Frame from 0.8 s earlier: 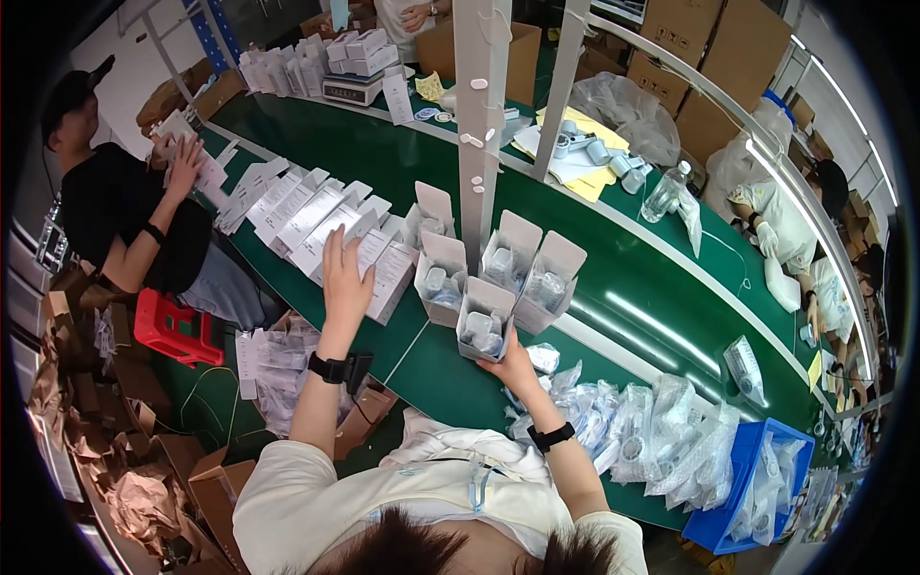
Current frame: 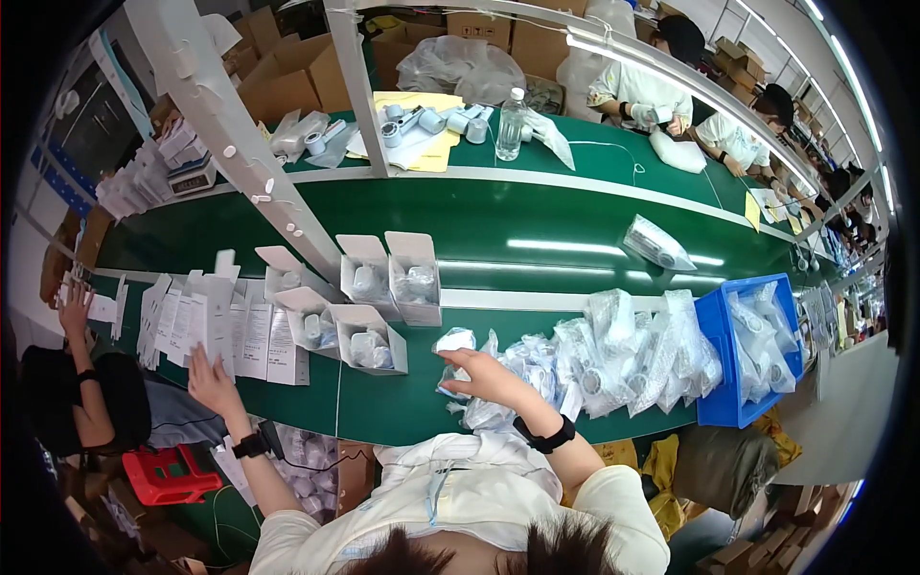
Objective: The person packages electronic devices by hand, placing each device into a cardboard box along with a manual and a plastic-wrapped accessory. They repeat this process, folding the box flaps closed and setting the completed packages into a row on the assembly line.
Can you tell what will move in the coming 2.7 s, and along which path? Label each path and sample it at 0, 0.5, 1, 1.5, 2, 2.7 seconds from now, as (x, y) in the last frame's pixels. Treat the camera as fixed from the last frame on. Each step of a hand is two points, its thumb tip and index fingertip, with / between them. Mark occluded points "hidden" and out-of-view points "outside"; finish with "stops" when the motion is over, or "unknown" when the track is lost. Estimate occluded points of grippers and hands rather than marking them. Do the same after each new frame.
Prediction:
white cardboard box with open flap: (217, 316) (524, 343) (523, 330) (511, 316) (502, 313) (443, 384)
device in bubble-wrap bag: (658, 244) (658, 244) (629, 247) (608, 236) (548, 300) (438, 406)
left hand: (219, 361)/(201, 343) (489, 396)/(475, 365) (499, 391)/(509, 329) (504, 364)/(487, 314) (508, 361)/(484, 327) (450, 410)/(428, 381)
right hand: (445, 386)/(438, 346) (506, 407)/(504, 335) (631, 240)/(635, 223) (609, 230)/(622, 206) (557, 301)/(596, 279) (532, 364)/(533, 346)

